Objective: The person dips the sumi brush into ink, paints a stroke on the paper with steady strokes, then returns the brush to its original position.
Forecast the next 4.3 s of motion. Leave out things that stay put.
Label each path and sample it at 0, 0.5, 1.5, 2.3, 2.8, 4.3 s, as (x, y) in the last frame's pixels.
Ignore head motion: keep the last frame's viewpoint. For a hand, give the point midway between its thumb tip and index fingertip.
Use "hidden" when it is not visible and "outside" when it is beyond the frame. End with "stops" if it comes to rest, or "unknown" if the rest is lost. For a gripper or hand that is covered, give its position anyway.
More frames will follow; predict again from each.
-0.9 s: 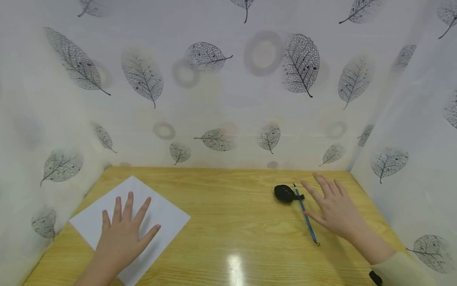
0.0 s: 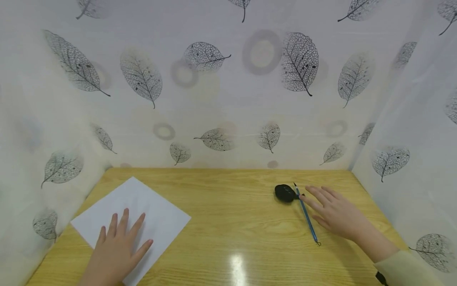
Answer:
white sheet of paper: (131, 223) (131, 223) (131, 223) (134, 222) (137, 221) (166, 216)
blue-handled sumi brush: (306, 213) (306, 213) (306, 212) (305, 213) (303, 211) (300, 199)
left hand: (148, 229) (147, 235) (148, 246) (149, 248) (150, 248) (170, 249)
right hand: (306, 207) (305, 212) (305, 214) (307, 217) (305, 214) (301, 198)

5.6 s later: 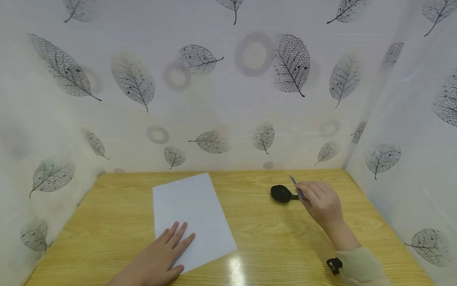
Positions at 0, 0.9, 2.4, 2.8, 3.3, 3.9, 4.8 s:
white sheet of paper: (191, 218) (207, 216) (226, 214) stops
blue-handled sumi brush: (298, 191) (304, 183) (303, 184) (302, 184) (303, 185) (306, 185) (313, 184)
left hand: (191, 251) (203, 245) (220, 241) unknown
right hand: (297, 187) (302, 181) (304, 184) (302, 184) (303, 184) (307, 184) (315, 183)

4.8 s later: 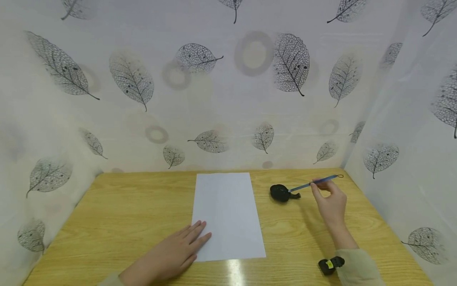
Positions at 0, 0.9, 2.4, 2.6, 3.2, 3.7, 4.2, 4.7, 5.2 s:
right hand: (314, 183) (321, 183) (320, 183) (324, 183) (318, 182) (323, 183) (321, 183) (323, 181) (315, 179)

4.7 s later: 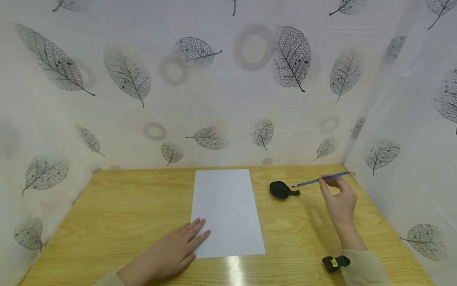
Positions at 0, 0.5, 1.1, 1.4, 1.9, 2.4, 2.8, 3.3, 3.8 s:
blue-handled sumi brush: (320, 180) (314, 177) (305, 175) (299, 175) (289, 175) (276, 177) (268, 179) (255, 182) (244, 183)
right hand: (323, 179) (315, 176) (305, 175) (300, 174) (290, 174) (277, 177) (269, 179) (255, 181) (245, 183)

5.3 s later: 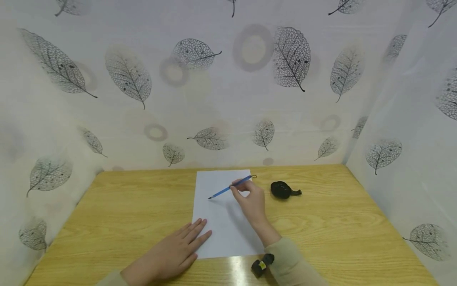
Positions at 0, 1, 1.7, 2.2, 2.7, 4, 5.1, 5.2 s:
blue-handled sumi brush: (231, 188) (230, 190) (231, 190) (231, 190) (234, 190) (251, 188) (260, 188) (261, 188)
right hand: (231, 186) (231, 189) (232, 188) (233, 188) (236, 187) (252, 186) (262, 187) (262, 187)

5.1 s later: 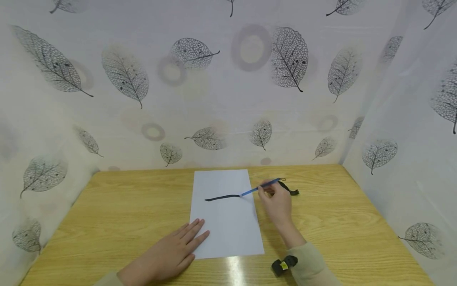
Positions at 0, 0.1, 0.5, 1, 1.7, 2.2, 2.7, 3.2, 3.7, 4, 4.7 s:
blue-handled sumi brush: (258, 188) (258, 188) (260, 188) (261, 188) (261, 188) (260, 187) (259, 186) (260, 185) (263, 182) (264, 180) (272, 176)
right hand: (260, 187) (260, 187) (262, 188) (263, 188) (262, 188) (262, 186) (261, 185) (262, 183) (265, 182) (266, 179) (273, 175)

